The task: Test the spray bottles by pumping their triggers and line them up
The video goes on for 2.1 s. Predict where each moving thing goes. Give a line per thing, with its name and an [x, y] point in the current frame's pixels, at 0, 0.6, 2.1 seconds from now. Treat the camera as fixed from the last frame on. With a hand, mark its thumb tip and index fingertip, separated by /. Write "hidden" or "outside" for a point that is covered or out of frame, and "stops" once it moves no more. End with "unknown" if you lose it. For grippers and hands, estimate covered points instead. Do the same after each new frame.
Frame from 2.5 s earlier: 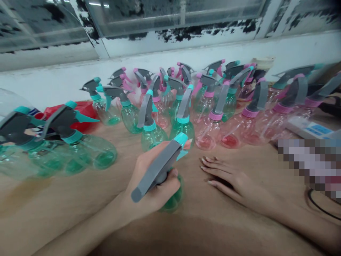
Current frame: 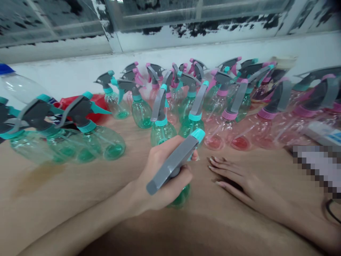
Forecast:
left hand: [184, 169]/[196, 162] [187, 168]/[203, 148] [183, 170]/[199, 156]

